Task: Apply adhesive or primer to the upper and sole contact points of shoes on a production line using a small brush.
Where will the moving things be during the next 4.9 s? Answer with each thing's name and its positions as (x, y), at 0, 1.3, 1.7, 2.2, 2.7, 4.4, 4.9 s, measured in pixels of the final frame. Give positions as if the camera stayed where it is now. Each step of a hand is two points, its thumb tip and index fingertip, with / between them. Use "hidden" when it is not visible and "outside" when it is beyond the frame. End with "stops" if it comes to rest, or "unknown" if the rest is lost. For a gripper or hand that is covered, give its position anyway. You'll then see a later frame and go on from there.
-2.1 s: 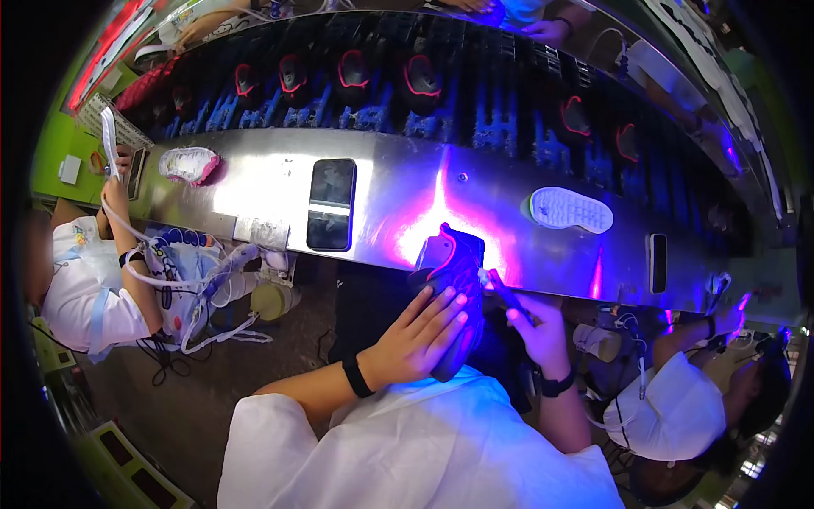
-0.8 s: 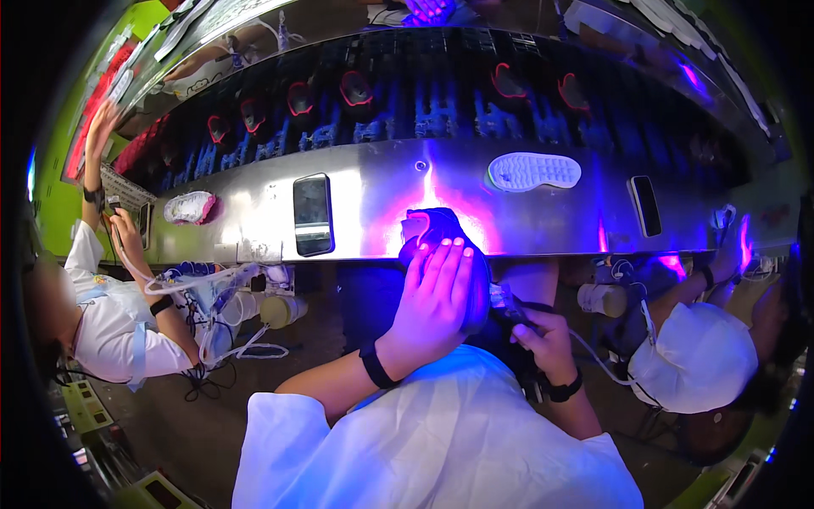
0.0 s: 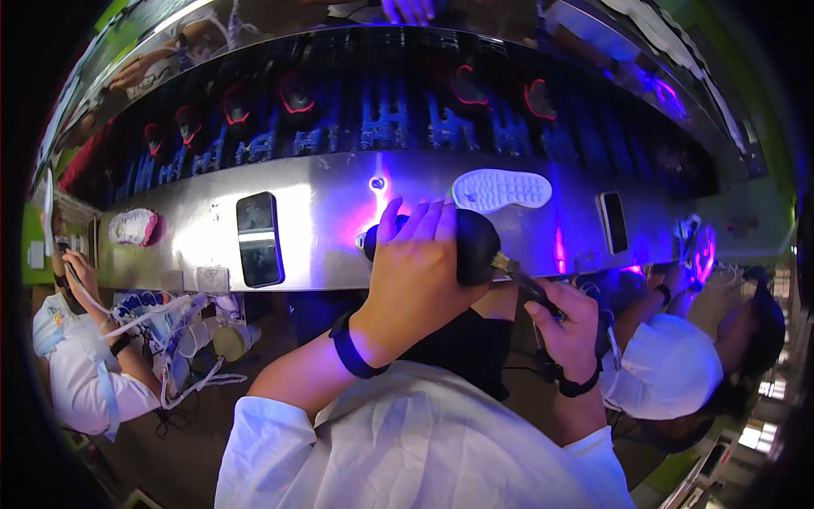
small adhesive brush with hose: (528, 284) (523, 307) (527, 334) (505, 358) (526, 366) (525, 243) (631, 240)
black shoe upper with red trim: (439, 247) (442, 316) (451, 316) (423, 316) (428, 318) (407, 311) (449, 312)
left hand: (486, 279)/(454, 198) (455, 368)/(457, 296) (464, 330)/(459, 303) (428, 328)/(427, 289) (428, 305)/(425, 283) (392, 304)/(457, 335) (430, 289)/(491, 299)
right hand: (526, 304)/(532, 279) (518, 323)/(514, 300) (514, 347)/(510, 326) (516, 371)/(509, 347) (527, 375)/(527, 352) (523, 276)/(524, 252) (555, 367)/(569, 375)

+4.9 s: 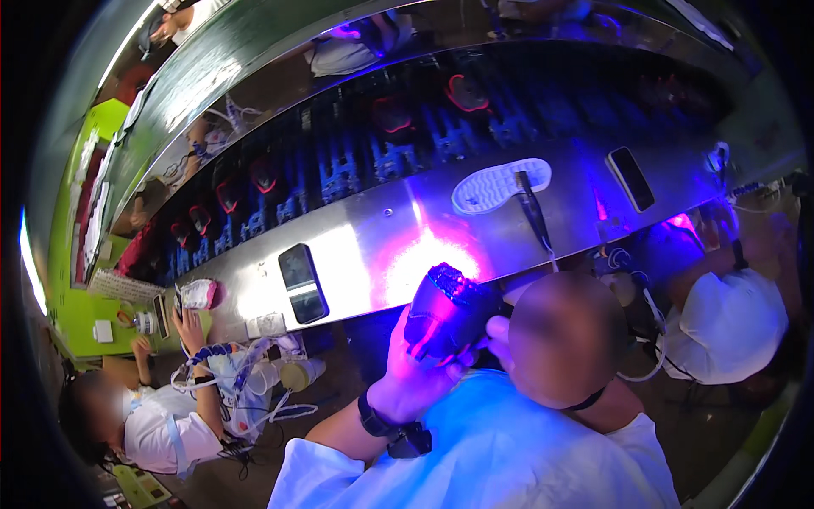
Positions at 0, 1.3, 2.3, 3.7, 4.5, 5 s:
small adhesive brush with hose: (533, 211) (533, 211) (531, 216) (556, 223) (596, 201) (593, 221)
black shoe upper with red trim: (449, 316) (446, 307) (328, 342) (273, 180) stops
black shoe upper with red trim: (467, 93) (467, 93) (467, 93) (467, 93) (429, 98) (395, 202)
left hand: (416, 297)/(470, 297) (434, 328)/(435, 269) (306, 375)/(287, 387) (349, 107)/(339, 97) (428, 74)/(412, 76) (377, 188)/(379, 177)
right hand: (510, 346)/(524, 352) (542, 295)/(485, 232) (535, 242)/(538, 213) (550, 249)/(556, 227) (596, 224)/(597, 200) (594, 250)/(590, 213)

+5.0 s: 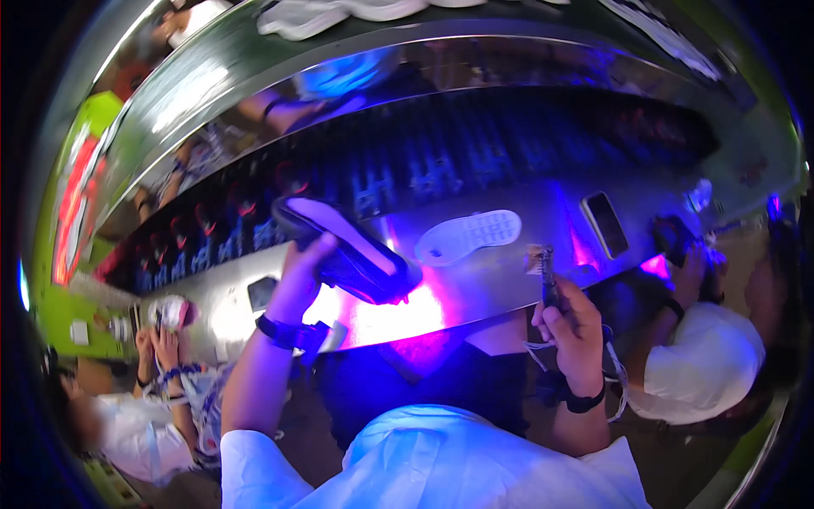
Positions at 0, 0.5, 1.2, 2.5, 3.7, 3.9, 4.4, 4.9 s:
small adhesive brush with hose: (547, 282) (393, 341) (390, 375) (443, 399) (424, 321) (416, 324) (439, 348) (460, 376)
black shoe upper with red trim: (346, 252) (352, 366) (365, 366) (375, 355) (382, 304) (380, 334) (393, 352) (404, 351)
left hand: (330, 236)/(335, 222) (365, 416)/(324, 379) (358, 414)/(335, 387) (396, 401)/(362, 358) (343, 347)/(327, 285) (351, 386)/(331, 320) (374, 416)/(377, 349) (381, 380)/(390, 339)
right hand: (544, 313)/(544, 274) (403, 353)/(394, 329) (388, 387)/(385, 365) (441, 416)/(434, 389) (423, 342)/(423, 318) (415, 348)/(410, 315) (443, 367)/(433, 335) (461, 389)/(453, 364)

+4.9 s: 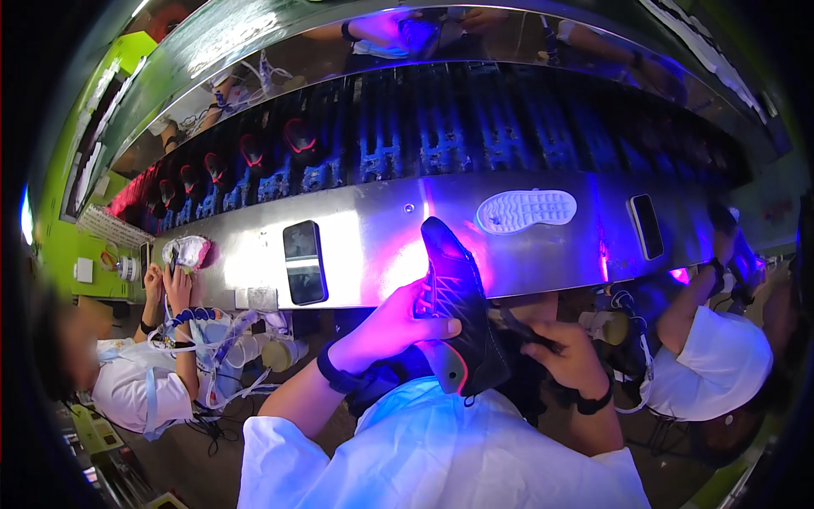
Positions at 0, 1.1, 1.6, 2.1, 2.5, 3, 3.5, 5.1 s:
small adhesive brush with hose: (527, 332) (528, 343) (545, 338) (513, 329) (487, 299) (515, 303) (513, 249) (560, 329)
black shoe upper with red trim: (458, 305) (429, 340) (441, 333) (387, 365) (389, 335) (425, 311) (415, 328) (504, 296)
left hand: (458, 328)/(462, 286) (445, 330)/(440, 287) (443, 304)/(438, 276) (389, 314)/(425, 323) (386, 307)/(430, 334) (416, 300)/(477, 348) (430, 321)/(455, 269) (457, 308)/(493, 315)
right hand: (525, 346)/(519, 319) (535, 362)/(526, 335) (551, 357)/(546, 332) (530, 350)/(514, 319) (510, 321)/(495, 288) (519, 316)/(508, 291) (509, 274)/(510, 243) (576, 351)/(573, 317)

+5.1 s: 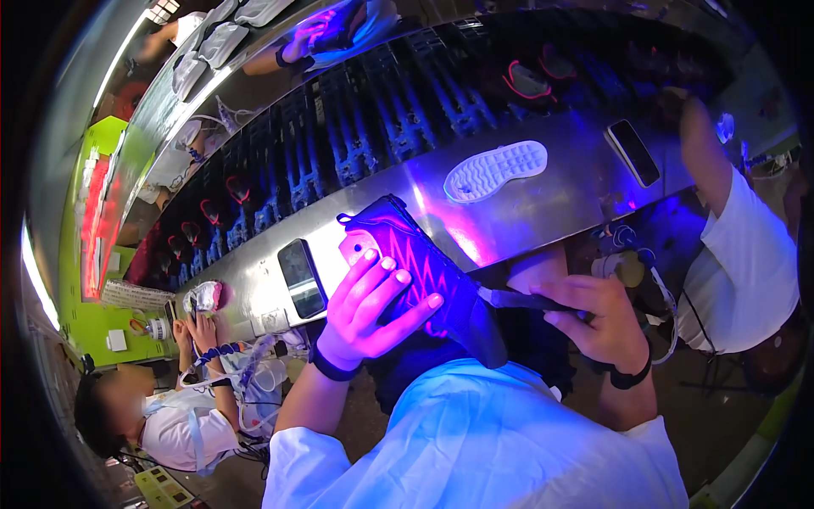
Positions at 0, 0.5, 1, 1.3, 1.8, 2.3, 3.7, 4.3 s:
small adhesive brush with hose: (524, 300) (538, 291) (496, 263) (488, 333) (556, 269) (541, 230) (561, 256) (548, 274)
black shoe upper with red trim: (422, 280) (388, 265) (406, 295) (406, 276) (354, 268) (268, 193) (229, 205) (229, 205)
left hand: (414, 298)/(439, 299) (383, 307)/(374, 250) (368, 289)/(401, 263) (374, 287)/(399, 243) (359, 309)/(338, 242) (269, 172)/(260, 176) unknown
right hand: (550, 321)/(533, 286) (540, 313)/(533, 282) (546, 274)/(525, 248) (524, 332)/(506, 314) (545, 304)/(548, 272) (525, 264)/(527, 237) (536, 299)/(532, 260) (517, 321)/(520, 282)

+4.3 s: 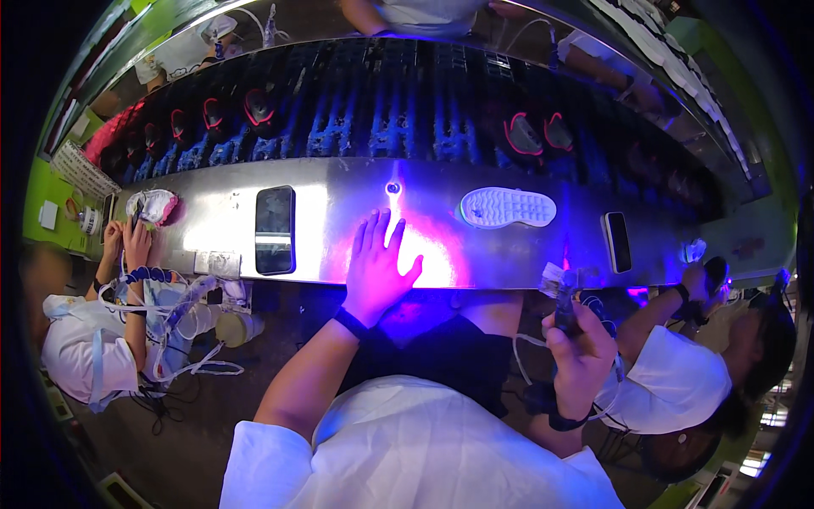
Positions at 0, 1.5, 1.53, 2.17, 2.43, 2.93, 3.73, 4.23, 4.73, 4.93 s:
small adhesive brush with hose: (562, 302) (537, 231) (537, 231) (537, 231) (537, 231) (545, 222) (536, 223) stops
black shoe upper with red trim: (523, 134) (523, 134) (523, 134) (523, 134) (523, 134) (523, 134) (501, 88) (455, 81) (395, 96) (395, 96)
black shoe upper with red trim: (558, 131) (558, 131) (558, 131) (558, 131) (558, 131) (558, 131) (558, 131) (558, 131) (558, 131) (514, 124)
left hand: (417, 256)/(400, 220) (404, 366)/(394, 340) (410, 366)/(400, 338) (441, 364)/(430, 351) (436, 349)/(431, 337) (374, 305)/(373, 283) (524, 137)/(512, 83) (482, 108)/(477, 69) (524, 131)/(527, 78) (533, 137)/(526, 96)
right hand: (548, 333)/(560, 299) (471, 298)/(488, 245) (468, 298)/(485, 246) (451, 308)/(456, 264) (451, 311)/(459, 265) (561, 257)/(582, 231) (548, 245)/(552, 222) (550, 244)/(552, 223) (543, 244)/(547, 224) (538, 244)/(544, 224)

